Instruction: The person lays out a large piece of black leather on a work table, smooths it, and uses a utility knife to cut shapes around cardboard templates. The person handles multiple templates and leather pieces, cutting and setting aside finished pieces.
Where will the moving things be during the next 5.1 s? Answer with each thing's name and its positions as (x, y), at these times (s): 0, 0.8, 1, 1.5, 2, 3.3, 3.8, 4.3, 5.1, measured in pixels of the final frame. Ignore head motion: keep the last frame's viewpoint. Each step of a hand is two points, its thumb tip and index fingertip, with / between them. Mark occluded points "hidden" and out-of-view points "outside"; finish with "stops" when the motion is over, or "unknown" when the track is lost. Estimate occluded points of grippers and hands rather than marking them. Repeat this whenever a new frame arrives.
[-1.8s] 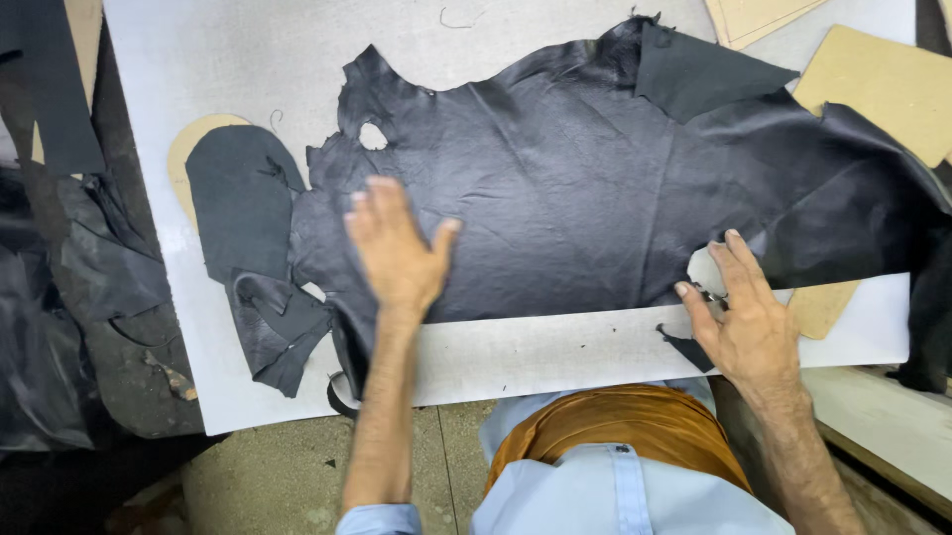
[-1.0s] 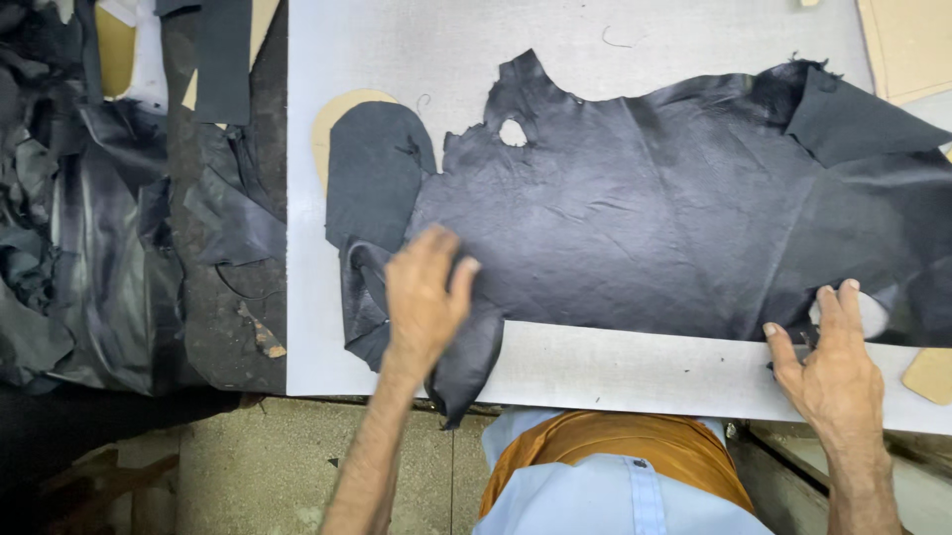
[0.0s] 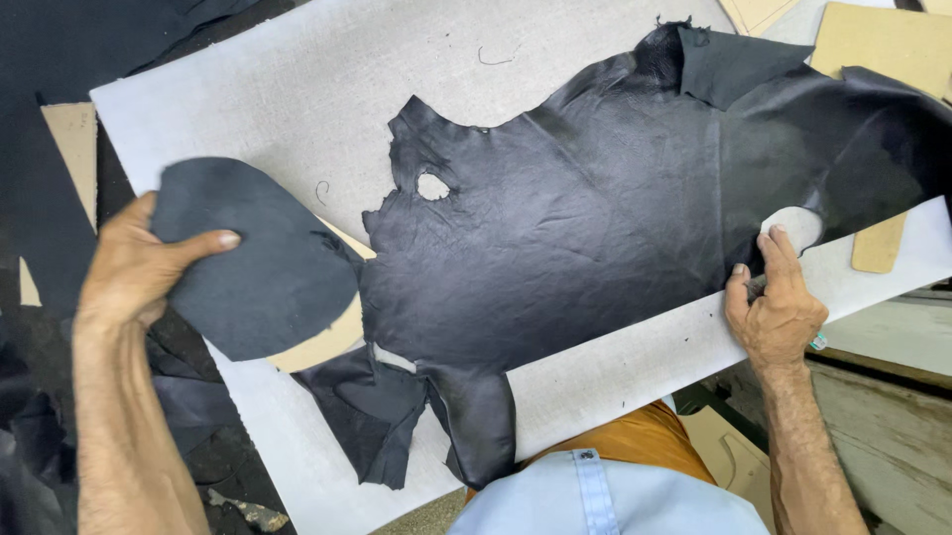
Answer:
large black leather hide: (640, 208) (640, 208) (640, 208) (636, 193) (625, 178) (573, 204) (442, 261) (445, 263) (478, 255)
rounded leather piece with matching cardboard template: (260, 265) (199, 132) stops
teal utility knife: (815, 340) (819, 334) (818, 333) (816, 332) (816, 339) hidden hidden hidden outside
left hand: (229, 238)/(198, 205) (572, 315)/(548, 228) (548, 225)/(514, 146) (694, 224)/(660, 139) (779, 104)/(757, 10) (282, 303)/(271, 318) (240, 358)/(165, 372) (573, 239)/(506, 183) (592, 211)/(533, 143)
right hand: (744, 268)/(766, 238) (749, 267)/(768, 237) (745, 264)/(765, 237) (732, 271)/(755, 239) (720, 286)/(742, 252) (806, 240)/(812, 226) (753, 287)/(774, 261) (767, 227)/(788, 209) (814, 112)/(846, 108)

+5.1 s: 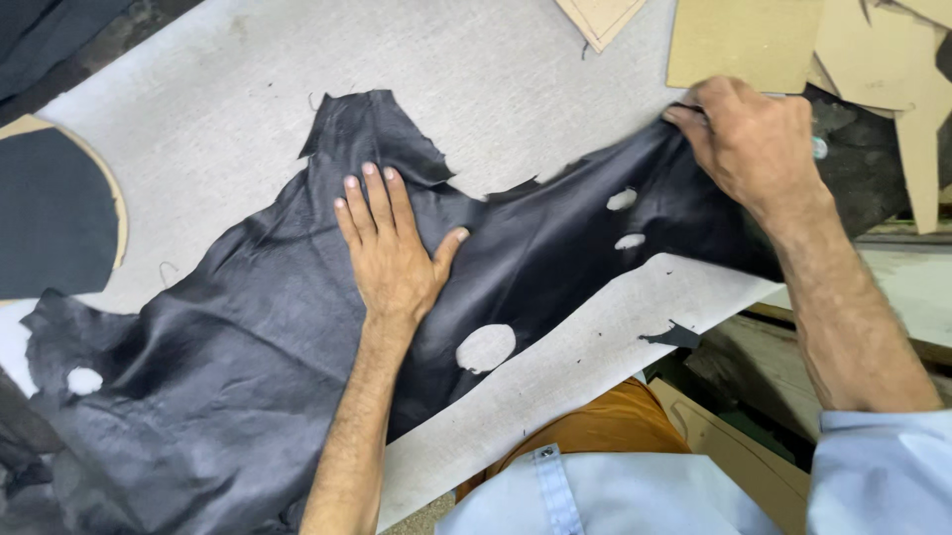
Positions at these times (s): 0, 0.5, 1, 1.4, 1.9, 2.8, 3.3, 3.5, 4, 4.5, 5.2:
large black leather hide: (357, 305) (366, 297) (369, 295) (369, 295) (371, 303) (494, 230) (487, 245) (487, 245) (487, 245) (475, 259) (470, 259)
teal utility knife: (815, 147) (745, 226) (696, 278) (707, 311) hidden hidden hidden hidden hidden (544, 331) (568, 345)
left hand: (475, 239)/(401, 177) (608, 315)/(593, 226) (506, 286)/(469, 206) (394, 213)/(315, 158) (343, 359)/(256, 343) (552, 307)/(492, 247) (424, 290)/(339, 257) (532, 326)/(465, 266) (275, 429)/(195, 437) (333, 482)/(293, 505) (340, 441)/(286, 432)
right hand: (675, 119)/(704, 113) (626, 204)/(627, 177) (565, 272)/(579, 202) (577, 303)/(599, 224) (662, 182)/(708, 141) (723, 159)/(750, 142) (597, 305)/(615, 257) (589, 310)/(608, 256) (595, 306)/(614, 256) (422, 430)/(395, 365) (422, 439)/(390, 364)

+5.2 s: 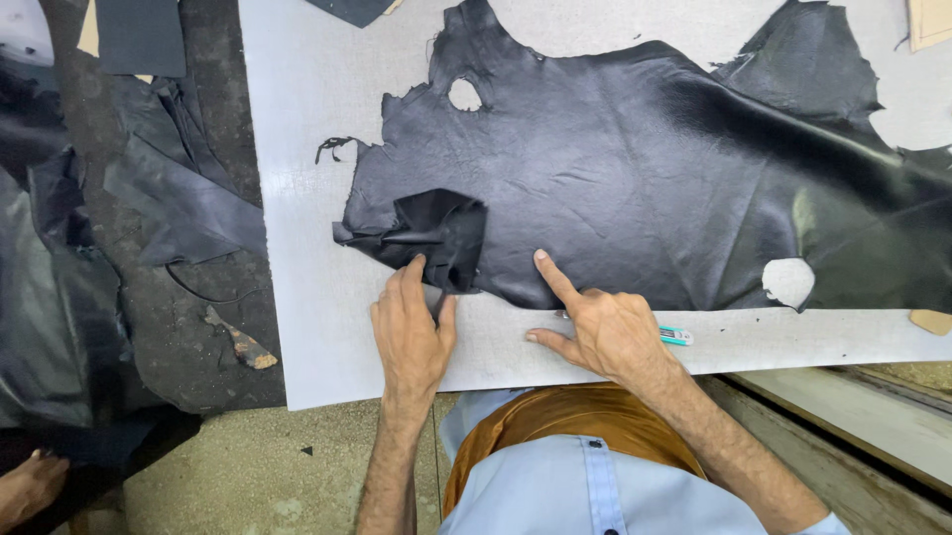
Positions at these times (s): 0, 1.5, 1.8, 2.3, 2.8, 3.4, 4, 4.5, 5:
large black leather hide: (692, 186) (678, 192) (669, 186) (670, 188) (670, 188) (660, 202) (656, 207) (665, 191) (665, 191)
teal utility knife: (669, 336) (747, 171) stops
left hand: (451, 300)/(418, 261) (384, 365)/(370, 377) (405, 372)/(384, 384) (511, 302)/(452, 245) (462, 310)/(394, 267) (447, 311)/(379, 267) (561, 311)/(507, 249) (671, 276)/(649, 197) (638, 397)/(635, 383)
right hand: (529, 336)/(540, 252) (520, 246)/(552, 169) (405, 374)/(387, 287) (443, 171)/(441, 91) (533, 274)/(553, 200) (610, 289)/(658, 221) (709, 265)/(756, 221) (729, 287)/(773, 253) (744, 315)/(755, 285)

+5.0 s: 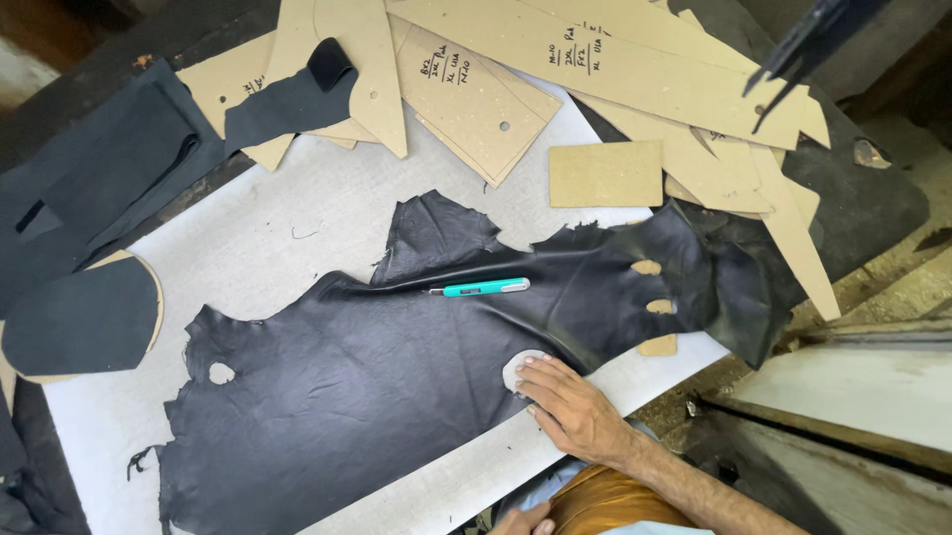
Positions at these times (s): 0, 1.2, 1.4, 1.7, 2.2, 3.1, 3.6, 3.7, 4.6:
teal utility knife: (482, 287) (482, 287) (482, 287) (482, 287) (482, 287) (585, 282) (649, 256) (675, 249) (734, 259)
left hand: (557, 507)/(552, 493) (587, 458)/(577, 478) (564, 473)/(563, 483) (539, 517)/(540, 510) (446, 344)/(379, 325) (453, 288)/(391, 252) (623, 311)/(561, 251) (630, 317)/(572, 252) (658, 385)/(616, 300)
right hand: (533, 410)/(520, 383) (504, 272)/(498, 234) (453, 186)/(463, 152) (423, 140)/(422, 146) (441, 229)/(459, 208) (557, 293)/(553, 256) (650, 266)/(647, 247) (676, 261)/(672, 243) (709, 257)/(728, 242)

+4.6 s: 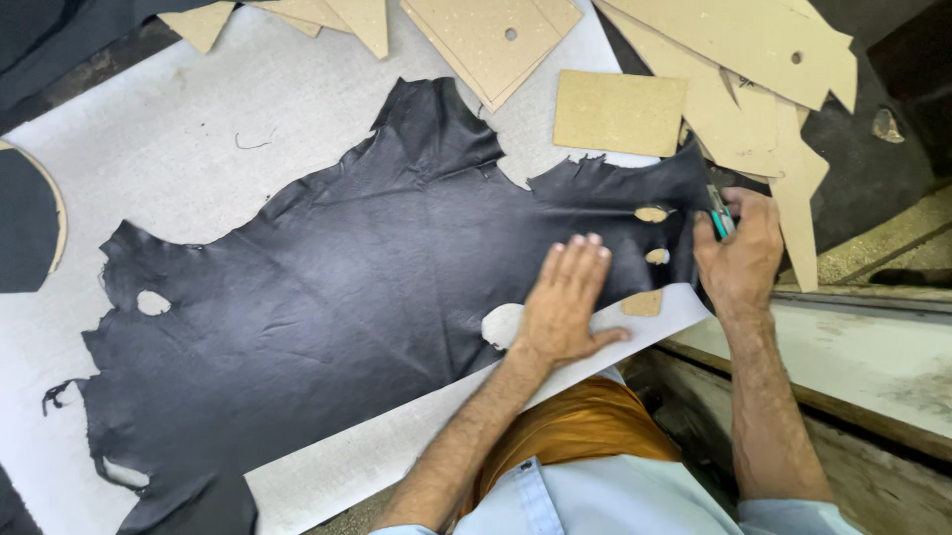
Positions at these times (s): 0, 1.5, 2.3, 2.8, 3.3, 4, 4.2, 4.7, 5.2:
teal utility knife: (721, 218) (411, 48) (739, 194) (619, 284) (611, 339) (619, 338) (592, 318) (584, 310) (586, 312)
curved tapering cardboard template: (361, 21) outside (484, 106) (440, 227) (452, 226) (455, 226) (451, 228) (440, 211) (609, 177)
left hand: (628, 338)/(598, 250) (486, 406)/(474, 395) (578, 401)/(529, 328) (432, 308)/(394, 264) (431, 313)/(390, 268) (391, 284)/(353, 254) (422, 297)/(366, 266) (482, 321)/(441, 300) (599, 372)/(604, 343)
right hand: (701, 215)/(725, 202) (370, 24)/(373, 28) (694, 171)/(688, 158) (602, 273)/(610, 257) (607, 330)/(598, 295) (596, 324)/(596, 296) (579, 307)/(573, 279) (580, 299)/(565, 268) (609, 319)/(604, 300)

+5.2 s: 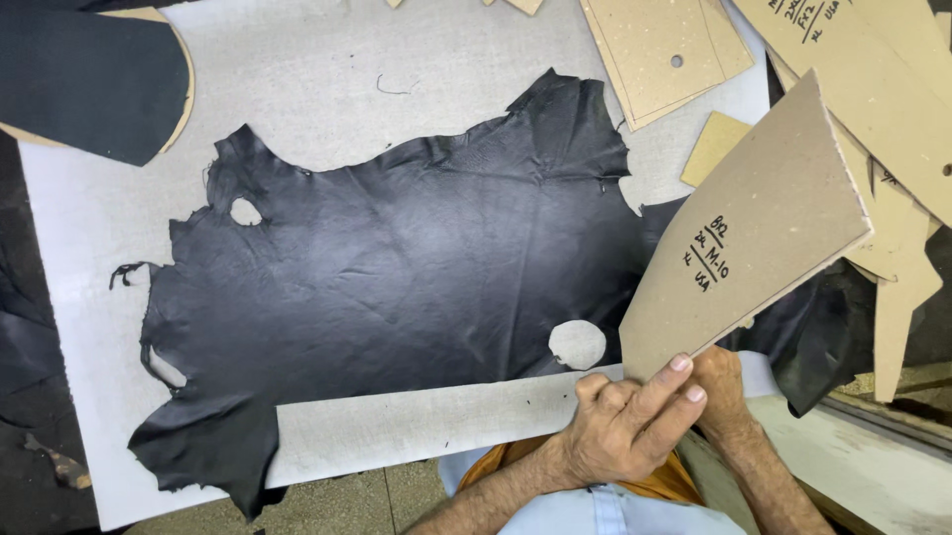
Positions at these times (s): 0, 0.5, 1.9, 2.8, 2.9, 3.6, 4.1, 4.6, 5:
teal utility knife: (662, 354) (663, 359) (676, 365) (671, 358) (673, 357) (681, 355) (679, 355) (696, 362) (693, 363)
curved tapering cardboard template: (744, 230) (663, 230) (531, 221) (536, 225) stops
left hand: (674, 418)/(692, 391) (619, 390)/(620, 371) (499, 344)/(489, 318) (500, 341)/(494, 326) (502, 340)/(495, 327) (511, 339)/(503, 328) stops
right hand: (663, 366)/(663, 345) (658, 355)/(652, 313) (659, 359)/(669, 332) (673, 364)/(674, 326) (676, 364)/(675, 325) (685, 358)/(679, 323) (681, 360)/(674, 326) (691, 360)/(684, 329) (678, 358)/(684, 338)

